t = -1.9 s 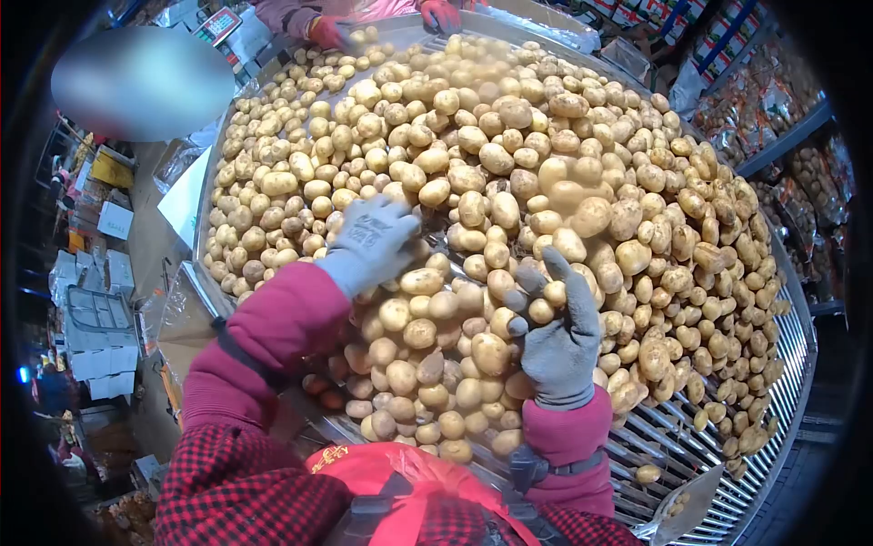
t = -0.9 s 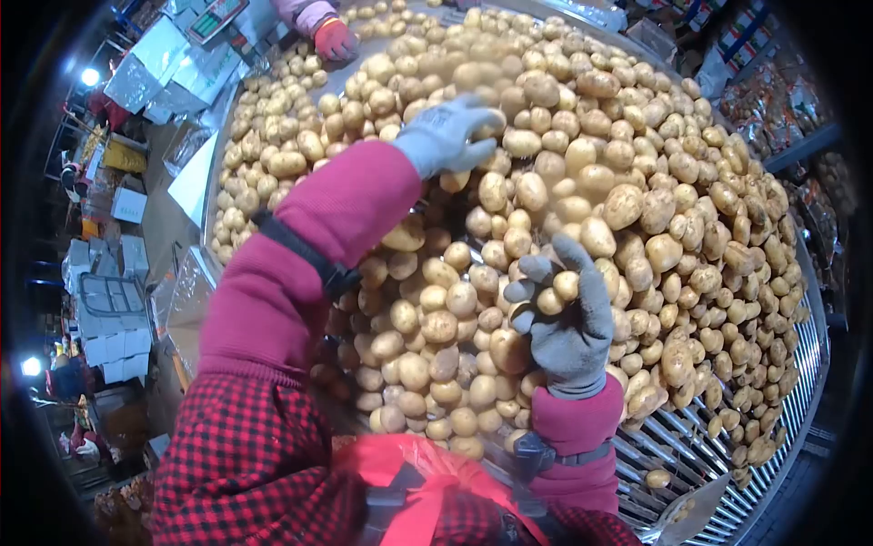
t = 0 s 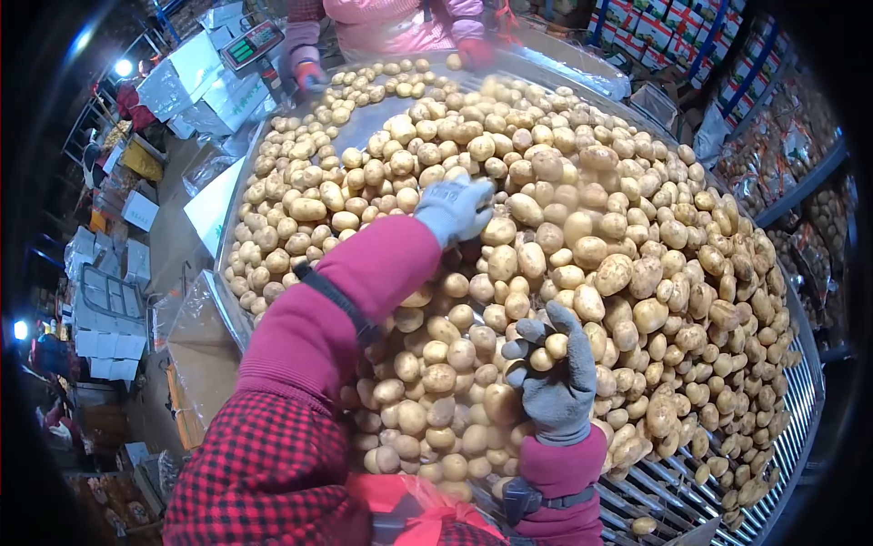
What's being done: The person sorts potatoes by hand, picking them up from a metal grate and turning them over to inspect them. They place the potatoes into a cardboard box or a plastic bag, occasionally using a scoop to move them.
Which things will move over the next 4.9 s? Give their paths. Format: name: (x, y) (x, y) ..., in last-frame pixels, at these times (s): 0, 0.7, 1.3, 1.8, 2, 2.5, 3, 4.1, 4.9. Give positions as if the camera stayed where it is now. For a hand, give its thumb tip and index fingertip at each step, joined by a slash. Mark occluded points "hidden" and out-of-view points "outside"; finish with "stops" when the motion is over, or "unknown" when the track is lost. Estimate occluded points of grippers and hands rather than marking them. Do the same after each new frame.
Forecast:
handful of small potatoes: (550, 352) (548, 345) (540, 333) (321, 503) (325, 500) (324, 496) (337, 485) (318, 504) (686, 519)
round pale potato with dark spots: hidden (313, 316) (249, 461) (282, 478) (282, 482) (283, 482) (250, 522) hidden hidden
left hand: (488, 213)/(483, 199) (293, 318)/(314, 287) (246, 465)/(248, 438) (283, 494)/(280, 446) (294, 505)/(280, 450) (297, 492)/(266, 462) (264, 523)/(235, 508) (299, 532)/(278, 522) (393, 477)/(388, 453)
right hand: (582, 338)/(550, 305) (583, 330)/(554, 295) (564, 320)/(539, 285) (312, 480)/(303, 465) (316, 478)/(308, 464) (316, 474)/(310, 463) (342, 489)/(320, 451) (335, 504)/(303, 476) (691, 512)/(712, 494)

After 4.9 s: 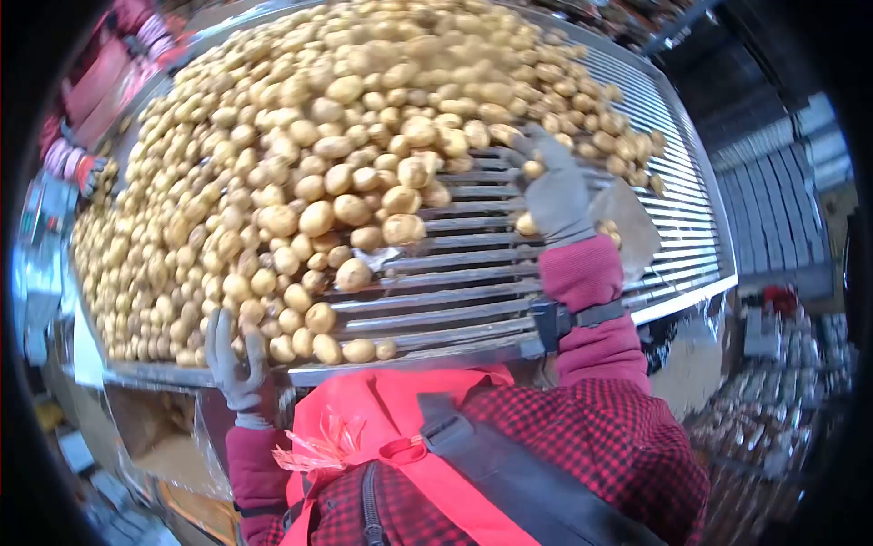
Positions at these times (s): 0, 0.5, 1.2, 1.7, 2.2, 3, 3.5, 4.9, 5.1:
handful of small potatoes: (533, 167) (537, 140) (537, 140) (537, 140) (537, 140) hidden hidden hidden hidden
large oblong potato: hidden hidden (440, 147) (486, 156) (395, 208) (241, 320) (227, 338) hidden hidden
blemished tan potato: (402, 229) (402, 229) (402, 229) hidden hidden (267, 327) (254, 341) hidden hidden
pair of large brownish potatoes: hidden hidden hidden hidden hidden hidden hidden (252, 333) (145, 396)
left hand: (248, 336)/(224, 315) (256, 330)/(232, 307) (347, 273)/(351, 233) (403, 266)/(415, 231) (325, 307)/(327, 273) (225, 328)/(268, 300) (203, 351)/(240, 306) outside (253, 518)/(247, 531)
right hand: (528, 157)/(531, 131) (534, 146)/(547, 125) (435, 149)/(437, 131) (494, 135)/(473, 130) (314, 285)/(281, 246) (411, 120)/(429, 120) (393, 151)/(408, 138) (225, 312)/(227, 319) (132, 359)/(136, 364)

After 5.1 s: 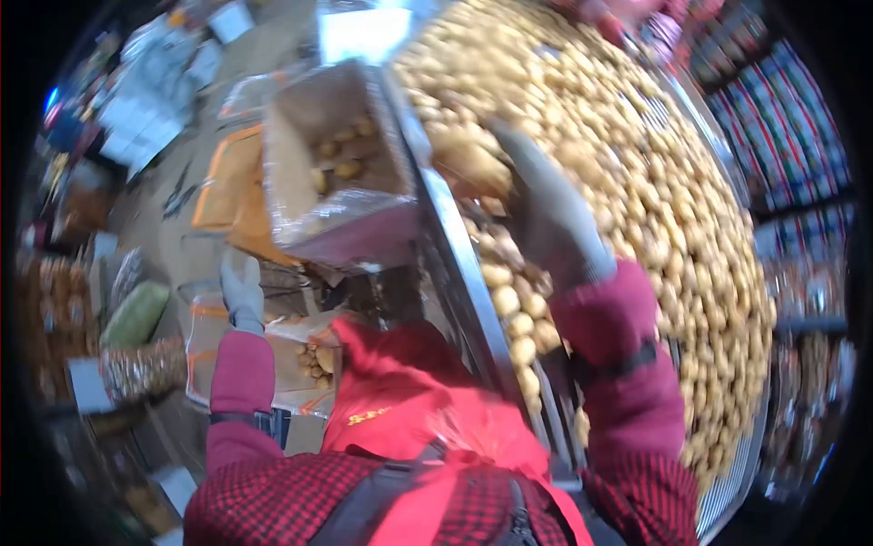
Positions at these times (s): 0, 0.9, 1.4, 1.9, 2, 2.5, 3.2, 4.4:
elongated yellow potato: hidden (597, 413) (609, 411) (622, 410) (629, 401) (635, 363) hidden hidden
pale oval potato: (578, 346) (578, 346) (587, 344) (597, 341) (603, 338) (613, 323) hidden hidden
left hand: (251, 262)/(228, 252) (514, 288)/(526, 260) (574, 371)/(598, 360) (608, 360)/(614, 338) (617, 359)/(623, 329) (622, 340)/(626, 318) (543, 359)/(559, 312) (704, 213)/(713, 208)
right hand: (536, 156)/(506, 147) (595, 417)/(616, 391) (598, 395)/(620, 368) (637, 381)/(634, 359) (654, 373)/(643, 350) (663, 333)/(649, 308) (564, 293)/(570, 260) (684, 226)/(692, 236)

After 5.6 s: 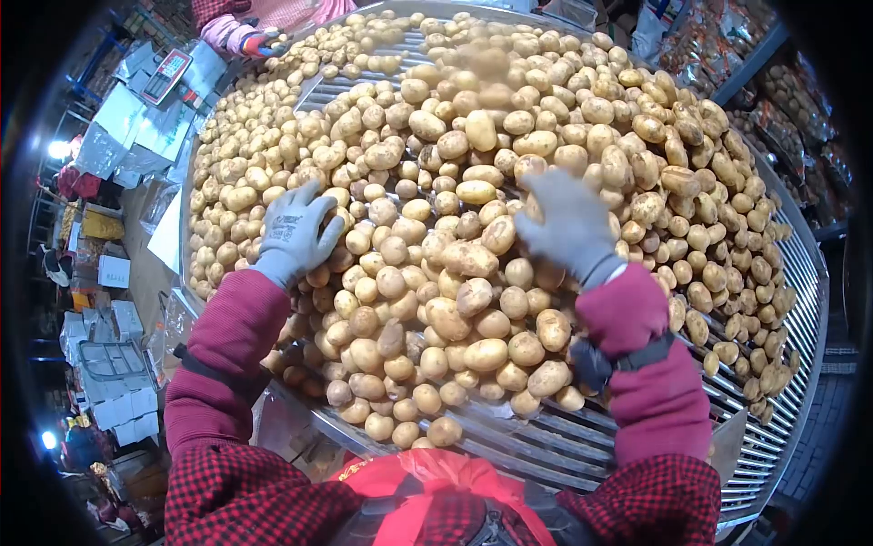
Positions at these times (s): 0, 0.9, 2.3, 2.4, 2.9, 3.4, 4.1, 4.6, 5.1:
pair of yellow potatoes: hidden (519, 209) (365, 396) (324, 423) (319, 452) (325, 435) (295, 473) (215, 414) hidden
pair of large golden potatoes: hidden (578, 276) hidden hidden (410, 439) (406, 464) (396, 456) (381, 451) (347, 463)
left hand: (336, 222)/(331, 199) (545, 213)/(537, 184) (357, 392)/(383, 396) (293, 410)/(337, 411) (303, 449)/(347, 438) (276, 429)/(328, 409) (273, 474)/(303, 476) (219, 412)/(199, 395) (376, 484)/(341, 457)
right hand: (524, 212)/(537, 178) (582, 297)/(592, 245) (548, 319)/(553, 270) (550, 316)/(555, 266) (404, 437)/(396, 397) (405, 466)/(379, 430) (397, 463)/(380, 421) (379, 469)/(369, 416) (349, 451)/(324, 425)

